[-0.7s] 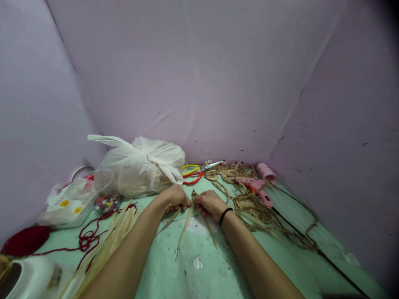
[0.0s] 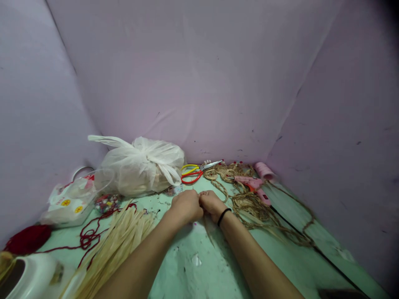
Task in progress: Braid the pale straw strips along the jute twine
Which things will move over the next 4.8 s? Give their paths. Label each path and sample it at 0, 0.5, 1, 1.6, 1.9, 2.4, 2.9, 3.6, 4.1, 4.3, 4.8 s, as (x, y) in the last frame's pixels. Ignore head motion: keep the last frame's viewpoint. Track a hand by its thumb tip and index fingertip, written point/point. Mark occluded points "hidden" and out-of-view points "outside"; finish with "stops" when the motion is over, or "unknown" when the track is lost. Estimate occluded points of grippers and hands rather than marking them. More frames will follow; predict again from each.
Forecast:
straw braid with loose ends: (202, 212) (194, 202) stops
left hand: (195, 213)/(197, 210) (193, 201)/(196, 203) (193, 204)/(192, 204) (194, 203)/(190, 203) (192, 202)/(188, 201) (191, 205)/(188, 207) (144, 216)/(144, 219) (142, 214)/(144, 217) (143, 223)/(143, 222) (143, 213)/(145, 215) (188, 201)/(190, 203)
right hand: (197, 204)/(198, 203) (194, 200)/(196, 203) (199, 199)/(201, 204) (200, 194)/(198, 196) (193, 201)/(194, 201) (195, 203)/(197, 204) stops

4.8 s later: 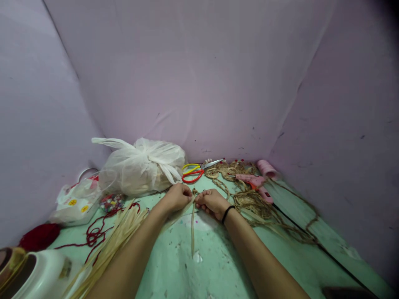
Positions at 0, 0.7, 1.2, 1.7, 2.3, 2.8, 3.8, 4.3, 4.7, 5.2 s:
thin pale straw strip: (173, 221) (172, 232) (174, 224) (173, 225) (174, 230) (186, 241) (214, 238) (211, 246) hidden hidden

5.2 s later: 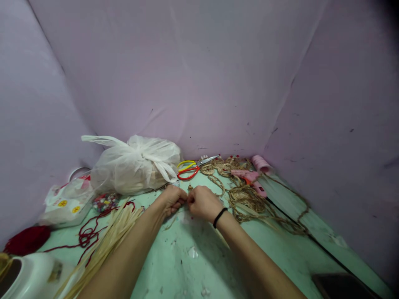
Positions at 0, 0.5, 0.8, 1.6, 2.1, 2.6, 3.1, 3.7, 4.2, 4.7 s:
long pale straw strip: hidden hidden hidden hidden hidden (164, 240) (164, 243) (182, 243) (183, 243) (188, 244)
flat pale straw strip: hidden hidden hidden hidden hidden (148, 254) (150, 255) (167, 255) stops
left hand: (187, 200)/(180, 198) (189, 200)/(186, 199) (187, 201)/(186, 201) (143, 219)/(146, 216) (148, 219)/(149, 220) (178, 191)/(177, 195) (187, 199)/(188, 203) (188, 201)/(188, 202) stops
right hand: (191, 205)/(189, 207) (190, 198)/(192, 201) stops

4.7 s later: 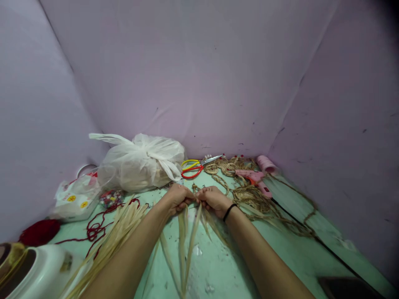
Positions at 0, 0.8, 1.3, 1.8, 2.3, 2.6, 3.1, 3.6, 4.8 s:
long pale straw strip: (192, 241) (194, 245) (194, 242) (198, 243) (211, 239) (214, 245) (214, 245) (214, 246) hidden
right hand: (197, 199)/(196, 200) (199, 205)/(194, 204) (196, 196)/(198, 197) (195, 198)/(196, 200) (196, 202)/(196, 203) (197, 201)/(194, 202) (197, 203)/(196, 205) (198, 202)/(198, 201) (196, 211)/(195, 215)

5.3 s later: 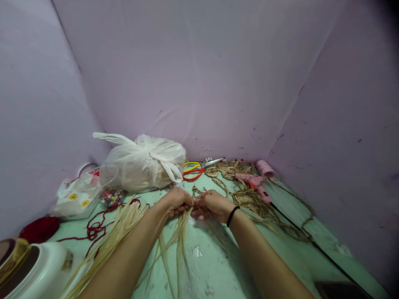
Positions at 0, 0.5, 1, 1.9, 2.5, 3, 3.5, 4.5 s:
left hand: (193, 204)/(191, 205) (189, 210)/(190, 210) (198, 214)/(197, 213) (200, 205)/(196, 208) (196, 205)/(191, 207) (196, 206)/(188, 206) unknown
right hand: (195, 205)/(193, 204) (197, 207)/(199, 208) (198, 206)/(199, 204) (197, 207)/(197, 206) (201, 210)/(199, 215) (202, 213)/(205, 216) (196, 207)/(199, 209) (197, 207)/(198, 208)

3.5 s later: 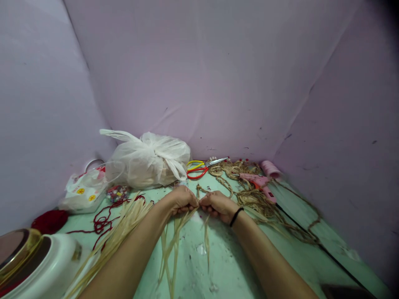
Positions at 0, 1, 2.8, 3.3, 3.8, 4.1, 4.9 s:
narrow pale straw strip: (166, 261) (166, 261) (166, 261) (166, 261) (157, 250) (153, 244) (173, 225)

